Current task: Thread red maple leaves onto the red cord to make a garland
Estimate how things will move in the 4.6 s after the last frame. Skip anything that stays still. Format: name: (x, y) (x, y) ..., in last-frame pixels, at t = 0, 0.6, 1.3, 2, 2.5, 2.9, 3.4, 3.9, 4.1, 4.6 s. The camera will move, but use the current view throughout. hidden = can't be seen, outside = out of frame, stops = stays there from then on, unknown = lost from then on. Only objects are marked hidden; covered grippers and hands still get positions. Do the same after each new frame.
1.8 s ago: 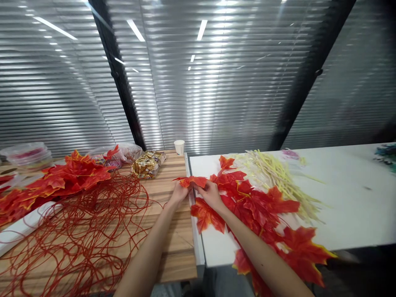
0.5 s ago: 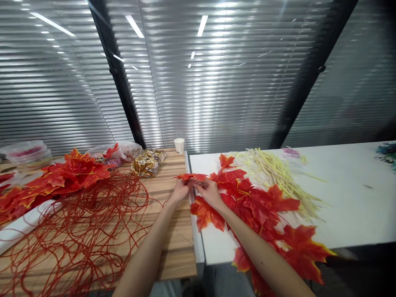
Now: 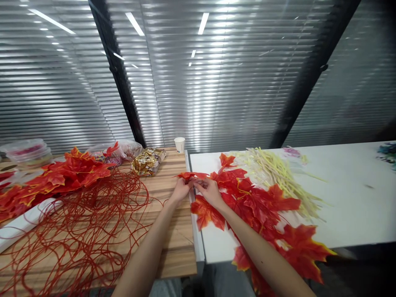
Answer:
orange-red maple leaf: (194, 176) (194, 175) (194, 172) (195, 174) (195, 184) (195, 184) (196, 187) (196, 182) stops

